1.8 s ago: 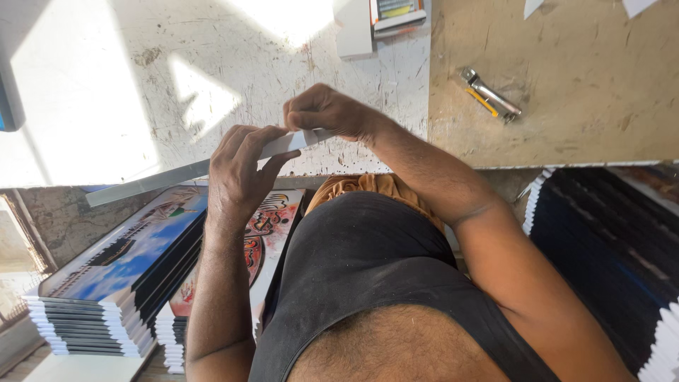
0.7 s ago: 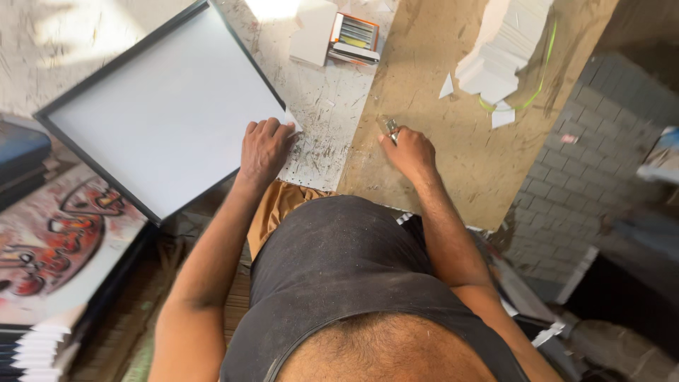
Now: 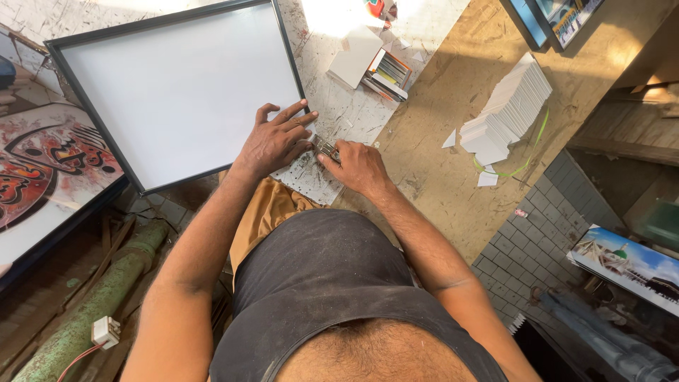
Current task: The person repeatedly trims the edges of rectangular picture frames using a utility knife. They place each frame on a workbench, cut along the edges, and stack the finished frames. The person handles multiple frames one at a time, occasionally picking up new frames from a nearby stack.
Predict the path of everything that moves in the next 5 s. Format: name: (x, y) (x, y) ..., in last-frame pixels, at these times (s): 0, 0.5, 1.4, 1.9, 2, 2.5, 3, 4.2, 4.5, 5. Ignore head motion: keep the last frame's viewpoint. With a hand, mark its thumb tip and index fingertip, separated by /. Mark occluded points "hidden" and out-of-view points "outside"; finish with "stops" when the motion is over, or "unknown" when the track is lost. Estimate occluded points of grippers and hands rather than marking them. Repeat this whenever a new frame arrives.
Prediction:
black picture frame with sunset mosque print: (178, 93) (184, 96) (212, 145) (254, 126) (267, 127) (252, 126) (270, 125) (282, 148) (287, 146) (294, 143)
metal stapler with yellow handle: (330, 150) (336, 159) (439, 201) stops
white cardboard corner protector: (310, 133) (307, 136) (376, 101) (408, 127) (412, 139) hidden hidden hidden hidden hidden
white cardboard corner protector: hidden hidden hidden (381, 57) (394, 58) (400, 132) (358, 145) (339, 196) (347, 211) (345, 222)
left hand: (309, 146)/(304, 141) (299, 154)/(294, 133) (141, 250)/(142, 218) (210, 134)/(183, 97) (235, 131)/(214, 93) (359, 180)/(358, 91) (358, 164)/(348, 148) (323, 219)/(308, 200) (340, 232)/(327, 208) (338, 245)/(358, 205)
right hand: (321, 158)/(340, 159) (325, 162)/(344, 162) (361, 78)/(363, 79) (381, 72)/(381, 73) (395, 71)/(394, 72) (440, 168)/(467, 150) (385, 157)/(410, 139) (365, 212)/(367, 186) (363, 178)/(349, 193) (330, 181)/(342, 205)

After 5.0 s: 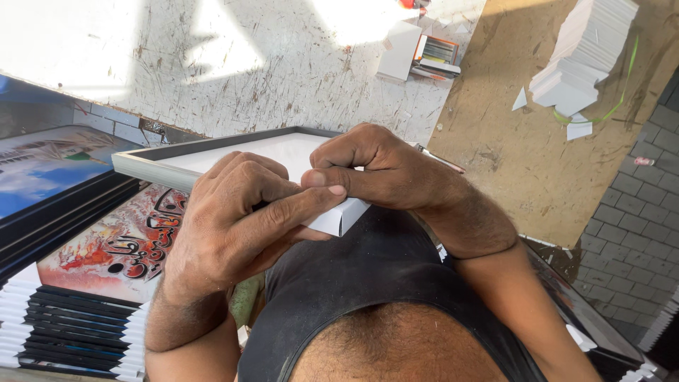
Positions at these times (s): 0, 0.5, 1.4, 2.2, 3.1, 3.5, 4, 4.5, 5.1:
black picture frame with sunset mosque print: (271, 155) (215, 103) (258, 110) (263, 118) (264, 110) (256, 102) (239, 156) (245, 165) (212, 153)
metal stapler with yellow handle: (440, 160) (440, 160) (369, 151) (359, 153) (367, 156) (389, 179) stops
white cardboard corner protector: (339, 215) (269, 124) (351, 143) (355, 148) (350, 139) (345, 140) (381, 161) (402, 147) hidden
white cardboard corner protector: hidden hidden hidden hidden hidden hidden (403, 47) (414, 14) (356, 149)
left hand: (328, 238)/(334, 198) (262, 143)/(246, 117) (354, 155)/(344, 147) (356, 154)/(345, 150) (332, 165)/(320, 143) (240, 182)/(246, 186) (217, 243)/(213, 237) (282, 175)/(266, 164) (348, 176)/(293, 118)
right hand: (316, 180)/(341, 200) (414, 128)/(435, 113) (379, 167)/(397, 162) (371, 164)/(390, 163) (375, 166)/(392, 164) (379, 134)/(401, 125) (401, 64)/(402, 68) (446, 28)/(446, 26) (393, 143)/(415, 118)

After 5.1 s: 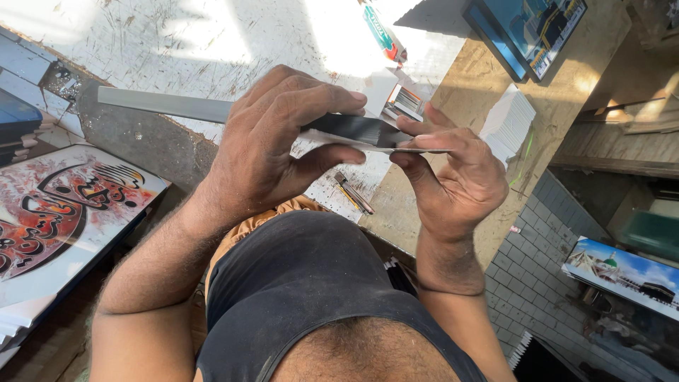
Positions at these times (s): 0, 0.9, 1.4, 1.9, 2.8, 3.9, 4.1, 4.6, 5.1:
black picture frame with sunset mosque print: (233, 115) (242, 132) (264, 130) (242, 92) (219, 100) (221, 106) (219, 104) (219, 95) (237, 153)
metal stapler with yellow handle: (353, 194) (353, 194) (353, 194) (353, 194) (348, 172) (348, 163) (348, 162) (370, 191) (370, 191)
white cardboard corner protector: hidden hidden (296, 113) (209, 75) (127, 39) hidden hidden (116, 35) (80, 132)
white cardboard corner protector: (377, 147) (368, 176) (372, 197) (336, 125) (327, 152) (328, 153) (324, 150) (319, 149) (383, 124)
left hand: (368, 169)/(353, 101) (352, 197)/(346, 163) (356, 220)/(371, 178) (328, 148)/(327, 116) (327, 167)/(314, 157) (327, 167)/(317, 157) (319, 164)/(317, 147) (152, 167)/(155, 173) (185, 229)/(177, 224)
right hand: (398, 153)/(424, 136) (384, 183)/(389, 165) (363, 162)/(372, 189) (358, 146)/(369, 138) (336, 180)/(353, 185) (331, 171)/(347, 178) (334, 172)/(349, 178) (347, 148)/(368, 156) (381, 93)/(376, 98)

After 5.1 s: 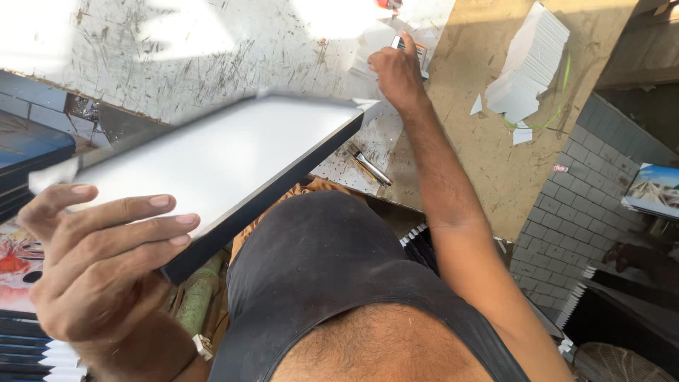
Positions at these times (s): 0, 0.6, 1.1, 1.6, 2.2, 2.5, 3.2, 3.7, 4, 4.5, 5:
black picture frame with sunset mosque print: (217, 164) (203, 169) (203, 183) (209, 188) (225, 174) (232, 164) (171, 86) (210, 83) (209, 81) (210, 81) (209, 86)
metal stapler with yellow handle: (370, 166) (370, 166) (370, 166) (370, 166) hidden hidden (349, 170) (346, 169) (343, 161) (328, 157) (331, 163)
white cardboard corner protector: (53, 175) (15, 217) (46, 215) (55, 211) (64, 197) (70, 178) (28, 171) (203, 187) (202, 183) (203, 183) (205, 189)
white cardboard corner protector: hidden hidden hidden hidden hidden hidden (130, 16) (108, 14) (104, 9) (106, 6) (107, 17)
white cardboard corner protector: (366, 106) (365, 141) hidden hidden hidden hidden (276, 4) outside outside outside outside
white cardboard corner protector: (377, 45) (388, 65) (332, 180) (308, 169) (332, 214) (328, 211) (283, 138) (309, 139) (310, 142) (309, 142) (312, 148)
left hand: (180, 248)/(169, 247) (266, 166)/(230, 132) (322, 205)/(278, 147) (314, 210)/(295, 198) (325, 235)/(309, 202) (327, 233)/(316, 178) (267, 159)/(267, 131) (312, 155)/(307, 150) (313, 158)/(305, 151) stops
right hand: (378, 62)/(373, 68) (429, 95)/(422, 85) (358, 174)/(378, 154) (354, 175)/(373, 156) (346, 196)/(340, 188) (315, 177)/(321, 201) (344, 177)/(365, 162) (341, 175)/(358, 173) (334, 166)/(352, 167) (323, 167)/(341, 165) (320, 167)/(340, 168)

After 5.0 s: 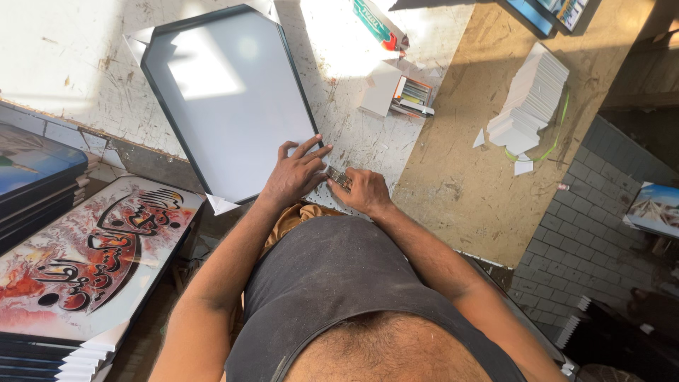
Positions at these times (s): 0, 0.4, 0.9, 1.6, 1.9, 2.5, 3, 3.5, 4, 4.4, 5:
black picture frame with sunset mosque print: (228, 106) (236, 93) (226, 104) (244, 106) (279, 139) (268, 124) hidden hidden outside outside outside
metal stapler with yellow handle: (339, 178) (339, 170) (325, 172) (411, 198) (426, 207) stops
white cardboard corner protector: (221, 204) (223, 193) (214, 202) hidden hidden (225, 144) hidden outside outside hidden hidden
white cardboard corner protector: (138, 44) (150, 25) (155, 41) (176, 60) (202, 140) (112, 115) hidden hidden hidden hidden hidden
white cardboard corner protector: (265, 8) outside (274, 12) (291, 20) (313, 72) hidden hidden hidden hidden hidden hidden
white cardboard corner protector: (324, 164) (327, 158) (310, 159) (330, 154) (377, 148) (492, 97) hidden outside outside outside outside
left hand: (328, 177)/(319, 172) (330, 169)/(324, 163) (311, 179)/(308, 160) (261, 200)/(269, 191) (288, 217)/(302, 208) (244, 226)/(231, 213) (229, 124)/(207, 76) (238, 155)/(222, 82) (238, 152)/(221, 80) (233, 152)/(212, 86) outside
right hand: (331, 183)/(350, 184) (333, 177)/(351, 179) (326, 185)/(341, 180) (405, 205)/(430, 191) (383, 231)/(407, 203) (356, 158)/(369, 150) unknown

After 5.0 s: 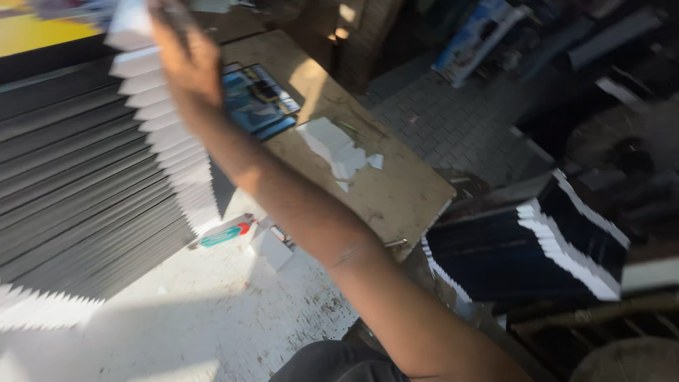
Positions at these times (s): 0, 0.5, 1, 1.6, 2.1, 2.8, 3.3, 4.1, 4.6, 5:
white cardboard corner protector: hidden hidden hidden hidden hidden hidden hidden (279, 226) (276, 232) (321, 219)
black picture frame with Kaaba and clock tower print: (253, 98) (253, 98) (253, 98) (253, 98) (253, 98) (290, 68) (352, 121) (313, 314) (326, 324) (322, 326)
left hand: (142, 165)/(62, 105) (247, 74)/(219, 42) (148, 144)/(122, 126) (239, 358)/(208, 358) (272, 308)/(238, 316) (266, 314)/(248, 317) (273, 238)/(253, 233) (330, 314)/(307, 306) (337, 331)/(311, 319) (353, 288)/(324, 279)
right hand: (170, 19)/(161, 17) (206, 43)/(207, 32) (227, 87)/(230, 74) (310, 187)/(308, 186) (317, 89)/(326, 84) (323, 74)/(320, 87) (423, 125)/(407, 127) (298, 247)/(293, 230) (282, 241)/(288, 236) (341, 202)/(336, 203)

